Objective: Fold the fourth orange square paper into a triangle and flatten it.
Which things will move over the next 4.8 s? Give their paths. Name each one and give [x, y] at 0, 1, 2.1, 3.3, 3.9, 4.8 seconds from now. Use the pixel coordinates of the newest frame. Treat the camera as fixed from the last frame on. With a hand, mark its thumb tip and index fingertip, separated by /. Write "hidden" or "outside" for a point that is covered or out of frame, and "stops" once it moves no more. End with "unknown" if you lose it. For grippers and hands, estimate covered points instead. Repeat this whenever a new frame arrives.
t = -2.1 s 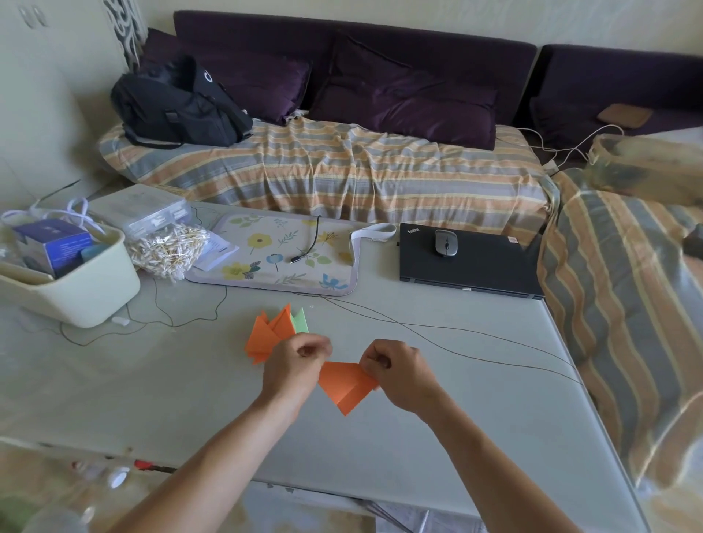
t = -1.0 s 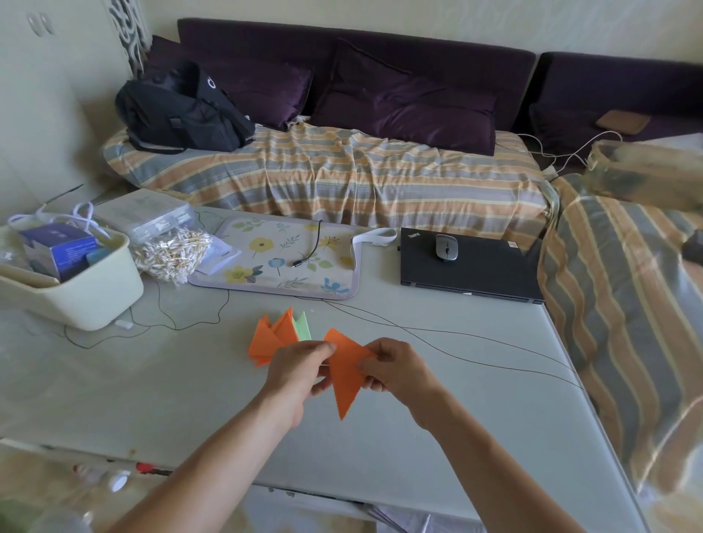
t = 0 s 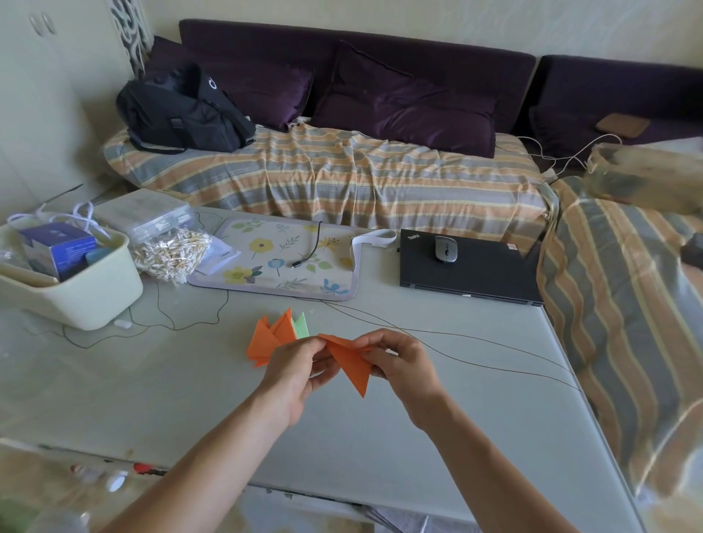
orange folded paper: [350, 360] [359, 378] [354, 388] [361, 380] [360, 388] [347, 390]
left hand: [326, 341]/[337, 342] [342, 348]/[345, 346] [339, 346]/[339, 351] [339, 346]/[335, 345] [346, 345]/[347, 352] [356, 372]/[357, 363]
right hand: [366, 354]/[352, 350] [374, 338]/[356, 354] [355, 358]/[356, 366] [360, 353]/[361, 361] [358, 356]/[358, 365] [363, 351]/[357, 368]

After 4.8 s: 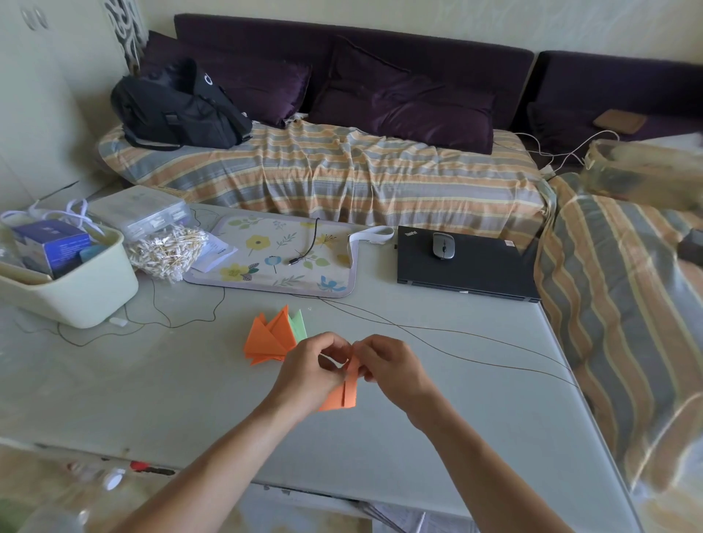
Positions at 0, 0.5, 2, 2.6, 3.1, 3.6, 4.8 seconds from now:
orange folded paper: [344, 387] [345, 383] [344, 382] [347, 381] [341, 391] [352, 400] [369, 396]
left hand: [353, 369]/[354, 359] [343, 359]/[342, 353] [337, 347]/[346, 359] [338, 344]/[335, 369] [336, 357]/[346, 375] [346, 361]/[352, 367] [333, 358]/[352, 366]
right hand: [359, 348]/[354, 365] [355, 342]/[359, 363] [362, 355]/[353, 346] [362, 360]/[353, 354] [368, 358]/[351, 361] [366, 362]/[360, 344] [347, 356]/[360, 375]

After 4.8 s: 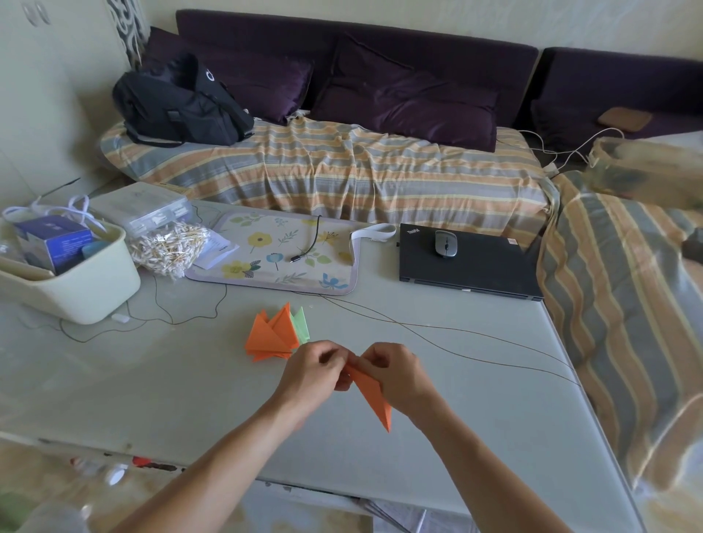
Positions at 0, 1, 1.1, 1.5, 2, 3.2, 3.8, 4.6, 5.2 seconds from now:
orange folded paper: [371, 393] [367, 391] [365, 394] [365, 397] [362, 390] [355, 350] [340, 359] [334, 375] [333, 359]
left hand: [335, 356]/[354, 363] [341, 364]/[345, 370] [340, 368]/[344, 375] [334, 370]/[342, 374] [344, 366]/[340, 374] [333, 367]/[333, 369] [349, 372]/[349, 367] [326, 330]/[333, 341] [341, 352]/[339, 352]
right hand: [349, 354]/[362, 372] [358, 364]/[356, 370] [355, 367]/[354, 372] [352, 368]/[348, 373] [363, 363]/[357, 370] [359, 363]/[372, 348] [358, 367]/[355, 376] [352, 373]/[347, 380] [363, 367]/[359, 374]

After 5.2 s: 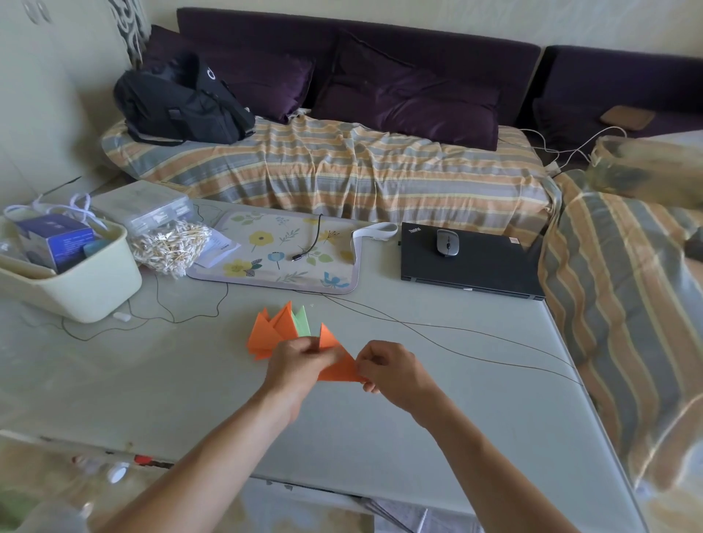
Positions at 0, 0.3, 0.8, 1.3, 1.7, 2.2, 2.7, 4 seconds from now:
orange folded paper: [335, 358] [342, 374] [350, 385] [359, 392] [357, 384] [352, 387] [348, 379] [327, 345]
left hand: [343, 351]/[340, 351] [350, 366]/[346, 363] [337, 358]/[341, 357] [345, 365]/[344, 357] [340, 362]/[342, 354] [338, 368]/[345, 371] [324, 366]/[335, 370] [317, 367]/[320, 363]

